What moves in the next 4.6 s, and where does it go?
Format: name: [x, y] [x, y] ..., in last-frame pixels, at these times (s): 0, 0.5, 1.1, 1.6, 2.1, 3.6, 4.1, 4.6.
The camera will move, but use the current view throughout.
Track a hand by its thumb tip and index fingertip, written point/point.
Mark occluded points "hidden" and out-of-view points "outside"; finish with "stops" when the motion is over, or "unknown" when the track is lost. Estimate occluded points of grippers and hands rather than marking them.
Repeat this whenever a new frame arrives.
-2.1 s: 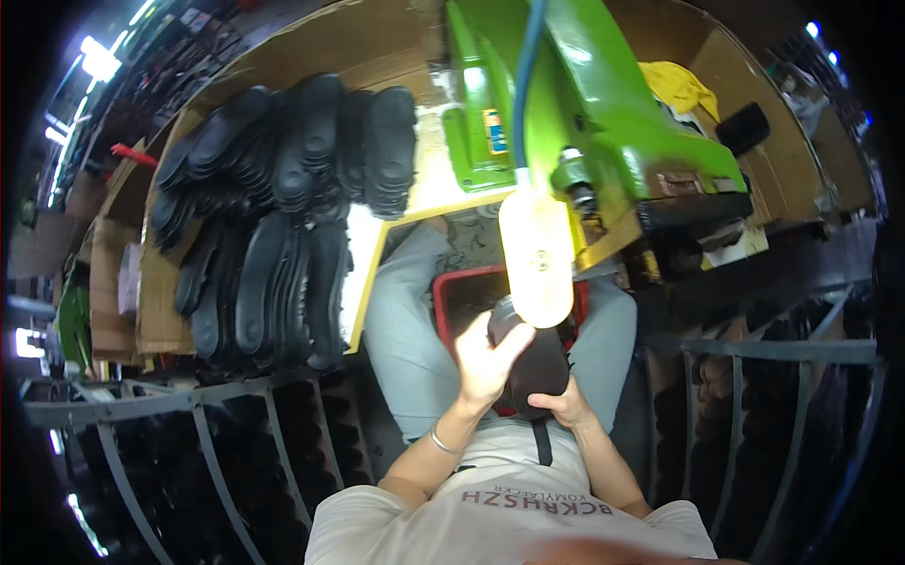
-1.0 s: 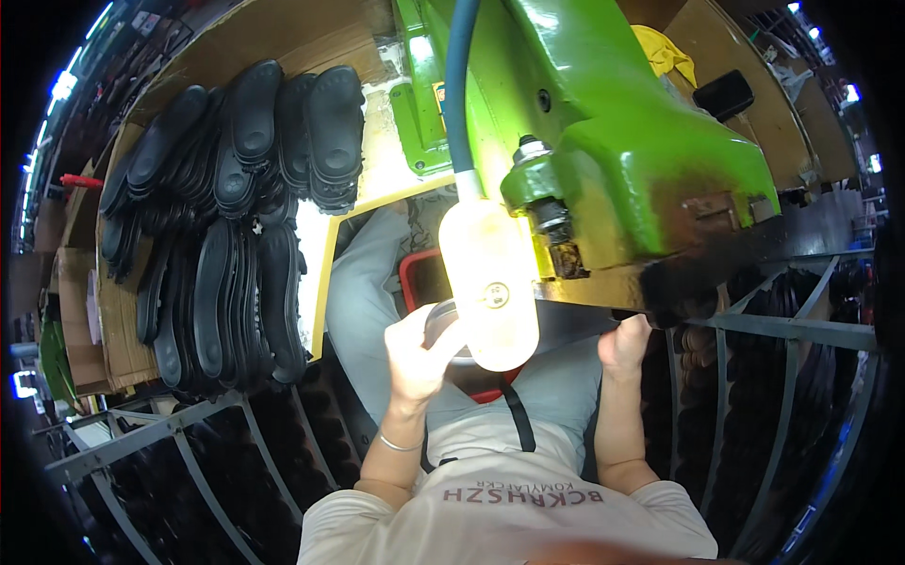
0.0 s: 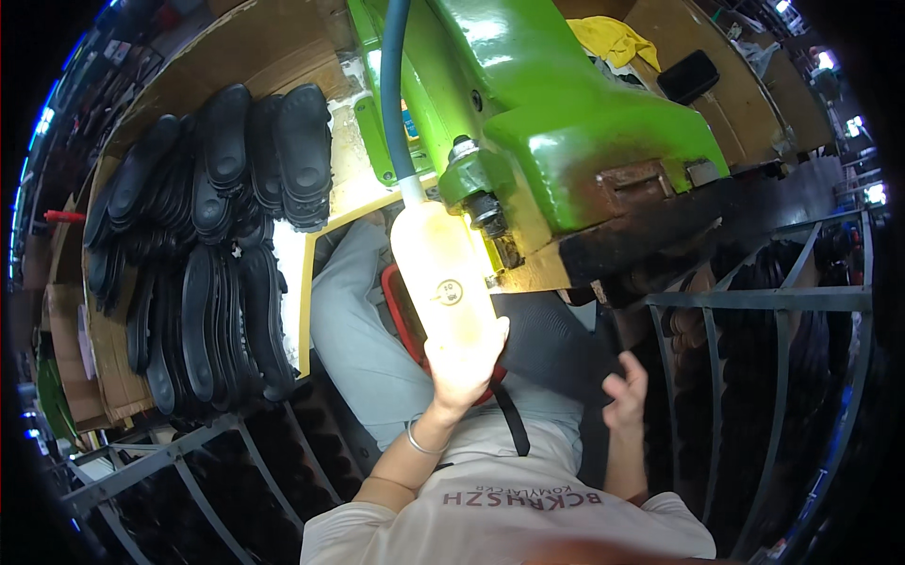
black rubber shoe sole: [549, 346] [510, 324] [480, 376] [565, 341] [497, 329] [505, 323] [509, 349] [633, 78]
black rubber shoe sole: [304, 141] [304, 141] [304, 141] [304, 141] [304, 141] [304, 141] [304, 141] [280, 145]
left hand: [498, 325]/[487, 303] [432, 322]/[425, 298] [499, 341]/[488, 319] [507, 312]/[496, 290] [412, 354]/[396, 331] [438, 324]/[424, 311] [463, 378]/[450, 356] [308, 179]/[279, 165]
right hand: [605, 380]/[606, 355] [604, 260]/[599, 229] [511, 296]/[520, 265] [612, 344]/[616, 331] [572, 275]/[578, 251] [605, 277]/[605, 268] [518, 338]/[529, 309] [616, 105]/[639, 98]

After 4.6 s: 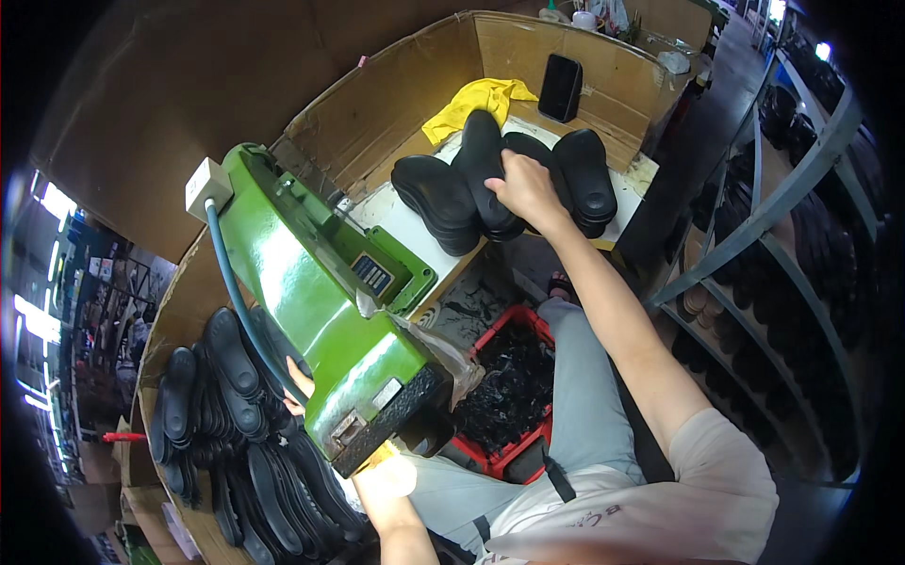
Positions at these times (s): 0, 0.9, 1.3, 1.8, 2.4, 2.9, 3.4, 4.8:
black rubber shoe sole: [484, 164] [466, 180] stops
black rubber shoe sole: [276, 353] [517, 443] [531, 428] [499, 420] [477, 466] [528, 435] [505, 414] [600, 153]
left hand: [311, 368]/[284, 365] [510, 425]/[504, 412] [486, 408]/[477, 402] [455, 445]/[440, 432] [470, 440]/[467, 427] [485, 434]/[467, 419] [468, 431]/[453, 417] [329, 400]/[305, 394]
right hand: [498, 185]/[514, 161] [542, 466]/[535, 450] [578, 447]/[565, 417] [556, 348]/[544, 310] [473, 413]/[467, 379] [593, 446]/[590, 429] [570, 302]/[559, 280] [650, 202]/[665, 176]

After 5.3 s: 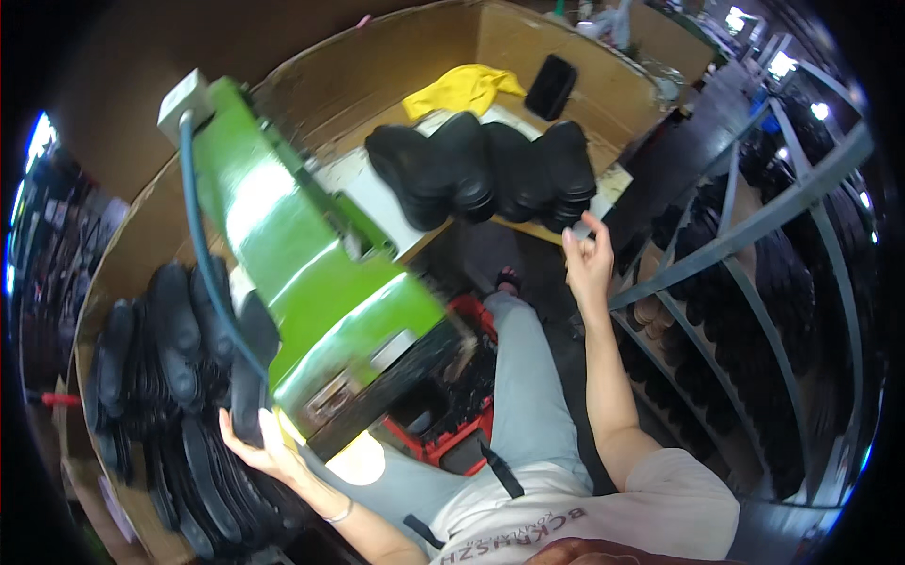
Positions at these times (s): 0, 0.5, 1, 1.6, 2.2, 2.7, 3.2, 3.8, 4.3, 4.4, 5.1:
black rubber shoe sole: [253, 364] [465, 438] [487, 424] [466, 393] [463, 393] [403, 463] [468, 426] [487, 393] [484, 421] stops
left hand: [269, 415]/[227, 409] [446, 427]/[429, 402] [448, 398]/[439, 390] [427, 411]/[419, 397] [418, 423]/[400, 403] [405, 484]/[392, 479] [447, 388]/[444, 383] [456, 408]/[439, 393] [435, 408]/[428, 399] [452, 414]/[440, 405] [431, 417]/[408, 408]
right hand: [562, 239]/[575, 224] [511, 444]/[496, 421] [538, 446]/[523, 411] [555, 293]/[547, 257] [549, 284]/[529, 258] [447, 389]/[441, 362] [485, 456]/[479, 425] [555, 352]/[554, 331] [528, 428]/[517, 406] [513, 429]/[502, 406] [540, 437]/[531, 404]

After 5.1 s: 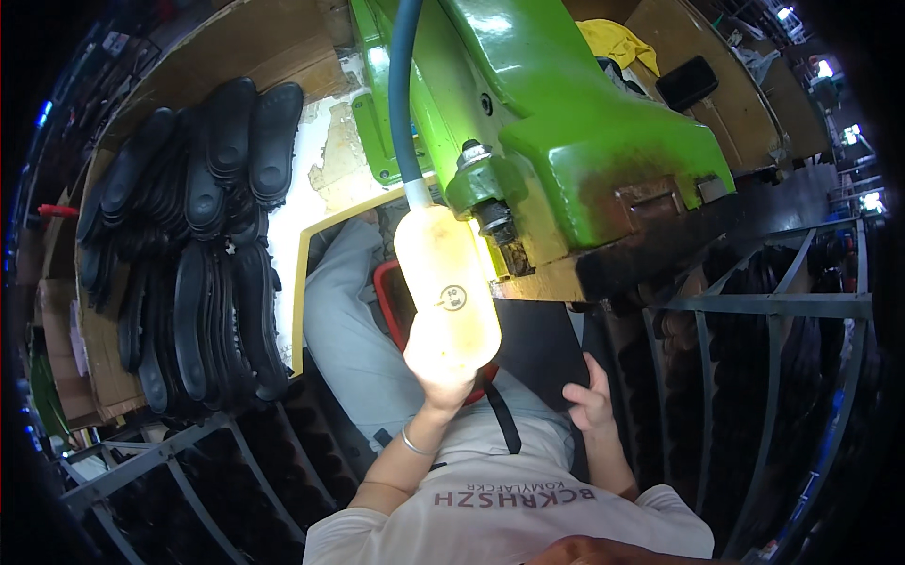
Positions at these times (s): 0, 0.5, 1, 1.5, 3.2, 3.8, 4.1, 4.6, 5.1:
black rubber shoe sole: [537, 347] [548, 344] [550, 324] [540, 330] [536, 317] [487, 352] [492, 321] [464, 368] [478, 359]
left hand: [480, 326]/[460, 307] [508, 312]/[490, 287] [510, 307]/[499, 291] [470, 333]/[455, 306] [480, 316]/[467, 287] [455, 400]/[437, 388] [418, 368]/[402, 351] [439, 407]/[427, 394] [440, 329]/[435, 315]
right hand: [562, 392]/[565, 355] [586, 380]/[588, 350] [609, 322]/[608, 303] [628, 293]/[626, 276] [629, 274]/[630, 256] [512, 279]/[521, 263] [532, 287]/[537, 278] [490, 296]/[494, 282] [492, 368]/[506, 345]

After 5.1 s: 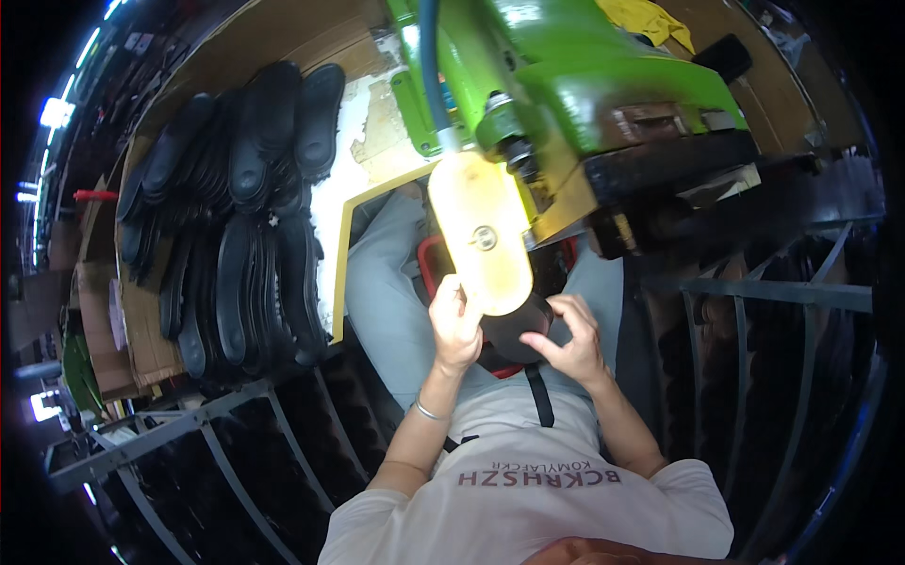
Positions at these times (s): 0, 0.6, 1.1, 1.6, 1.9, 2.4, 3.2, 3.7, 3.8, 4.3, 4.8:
black rubber shoe sole: [515, 325] [730, 157] [727, 117] [727, 117] [727, 117] [727, 117] hidden hidden hidden hidden hidden
black rubber shoe sole: [273, 109] [273, 109] [273, 109] [272, 130] [456, 300] [555, 313] [564, 291] [479, 326] [491, 332] [560, 327] [556, 344]
left hand: [479, 295]/[475, 281] [650, 257]/[651, 235] [353, 207]/[347, 200] [274, 150]/[240, 154] [422, 278]/[352, 259] [560, 263]/[553, 259] [500, 284]/[491, 258] [458, 351]/[457, 337] [483, 322]/[481, 305] [532, 289]/[527, 272] [520, 295]/[519, 282]
right hand: [529, 338]/[544, 314] [691, 232]/[696, 206] [704, 138]/[708, 127] [595, 235]/[598, 224] [517, 335]/[513, 287] [533, 379]/[529, 342] [647, 257]/[654, 227] [561, 268]/[553, 233] [536, 271]/[540, 236] [577, 380]/[576, 358] [573, 407]/[570, 374]

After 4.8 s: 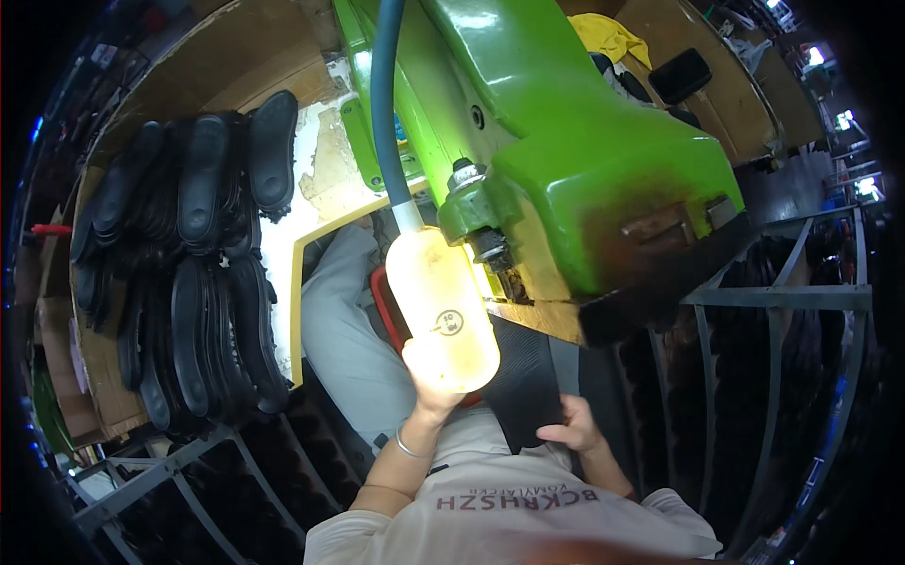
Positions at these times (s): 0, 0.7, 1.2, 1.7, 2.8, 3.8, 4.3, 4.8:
black rubber shoe sole: [520, 379] [536, 317] [536, 355] [551, 359] [549, 320] [509, 362] [439, 339] [489, 319]
left hand: [481, 335]/[478, 322] [485, 328]/[474, 312] [520, 295]/[522, 299] [500, 338]/[497, 329] [491, 326]/[486, 303] [511, 355]/[499, 344] [359, 329]/[372, 304] [397, 330]/[380, 303]
right hand: [542, 434]/[535, 402] [622, 277]/[621, 251] [536, 406]/[515, 392] [579, 397]/[572, 372] [645, 248]/[643, 228] [511, 316]/[526, 301] [506, 365]/[506, 347] [564, 324]/[567, 305]

